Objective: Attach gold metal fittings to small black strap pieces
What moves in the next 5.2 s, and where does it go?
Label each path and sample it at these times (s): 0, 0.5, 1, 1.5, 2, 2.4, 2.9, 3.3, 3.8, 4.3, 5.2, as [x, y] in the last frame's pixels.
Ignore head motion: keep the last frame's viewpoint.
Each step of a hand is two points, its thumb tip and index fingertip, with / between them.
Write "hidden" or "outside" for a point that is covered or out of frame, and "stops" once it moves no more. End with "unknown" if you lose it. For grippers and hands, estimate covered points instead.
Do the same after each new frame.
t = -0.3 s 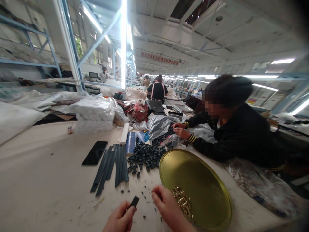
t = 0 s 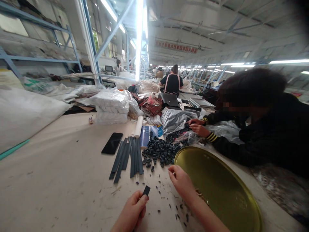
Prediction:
black strap with gold buckle: [144, 195] [145, 202] outside outside outside [140, 208] [142, 181] [142, 181] [139, 193] [134, 210] [130, 205]
small black keeper loop: hidden [160, 176] [161, 205] [166, 216] [163, 198] [166, 204] [162, 205] [163, 202] [157, 201] [157, 201] [162, 202]
left hand: [148, 194]/[146, 201] [149, 194]/[150, 202] [155, 210]/[158, 216] [160, 223]/[165, 231] [152, 209]/[153, 204] [131, 177]/[132, 173] [130, 166]/[130, 162] [132, 167]/[129, 164] [130, 182]/[129, 177] [134, 222]/[140, 208] [154, 205]/[153, 208]
right hand: [171, 171]/[169, 172] [161, 176]/[162, 181] [163, 202]/[163, 208] [169, 215]/[171, 220] [164, 203]/[166, 207] [168, 202]/[169, 204] [164, 203]/[163, 206] [166, 204]/[168, 200] [161, 210]/[160, 207] [157, 218]/[156, 214] [164, 199]/[163, 205]

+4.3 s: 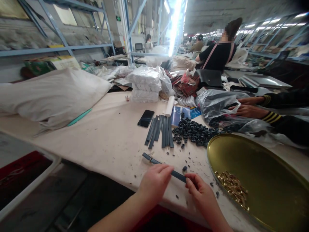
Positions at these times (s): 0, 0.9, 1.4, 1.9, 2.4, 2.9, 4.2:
black strap with gold buckle: [165, 168] [162, 164] [161, 163] [161, 166] [162, 170] [160, 169] [188, 179]
small black keeper loop: [185, 169] [192, 170] [188, 170] [181, 174] [173, 178] [169, 182] hidden
left hand: [167, 175]/[172, 167] [184, 169]/[182, 171] [184, 168]/[184, 173] unknown
right hand: [184, 180]/[183, 178] [195, 168]/[192, 173] [187, 171]/[187, 169] unknown

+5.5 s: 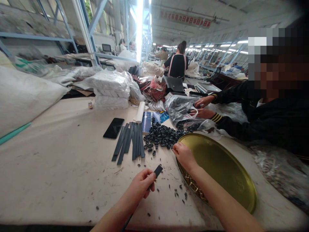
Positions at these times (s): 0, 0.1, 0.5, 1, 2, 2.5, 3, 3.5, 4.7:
black strap with gold buckle: [152, 177] [152, 178] [160, 180] [166, 184] [168, 190] [165, 199] [163, 206] [164, 212] [165, 216]
small black keeper loop: [172, 149] [173, 152] [171, 173] [175, 181] [174, 185] [169, 199] [169, 203] [166, 212] hidden
left hand: [156, 173]/[154, 181] [158, 173]/[155, 179] [161, 178]/[159, 185] [164, 185]/[162, 192] [168, 197]/[169, 185] [165, 200]/[161, 193] [163, 211]/[159, 202] [161, 215]/[161, 220] [162, 220]/[166, 217]
right hand: [173, 150]/[174, 152] [174, 154]/[175, 157] [171, 178]/[170, 170] [178, 182]/[176, 174] [176, 181]/[174, 184] [175, 196]/[170, 199] [173, 196]/[171, 198] [175, 211]/[167, 206] [160, 206]/[172, 207]

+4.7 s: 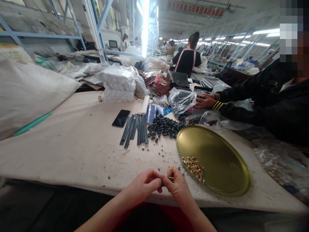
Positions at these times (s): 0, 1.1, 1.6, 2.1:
black strap with gold buckle: [163, 182] [154, 180] [153, 182] [152, 182]
left hand: [160, 183]/[163, 183] [157, 187]/[157, 179] [156, 189]/[157, 183] [156, 187]/[157, 182]
right hand: [159, 175]/[169, 178] [160, 178]/[165, 180] [157, 182]/[163, 182] [157, 180]/[162, 181]

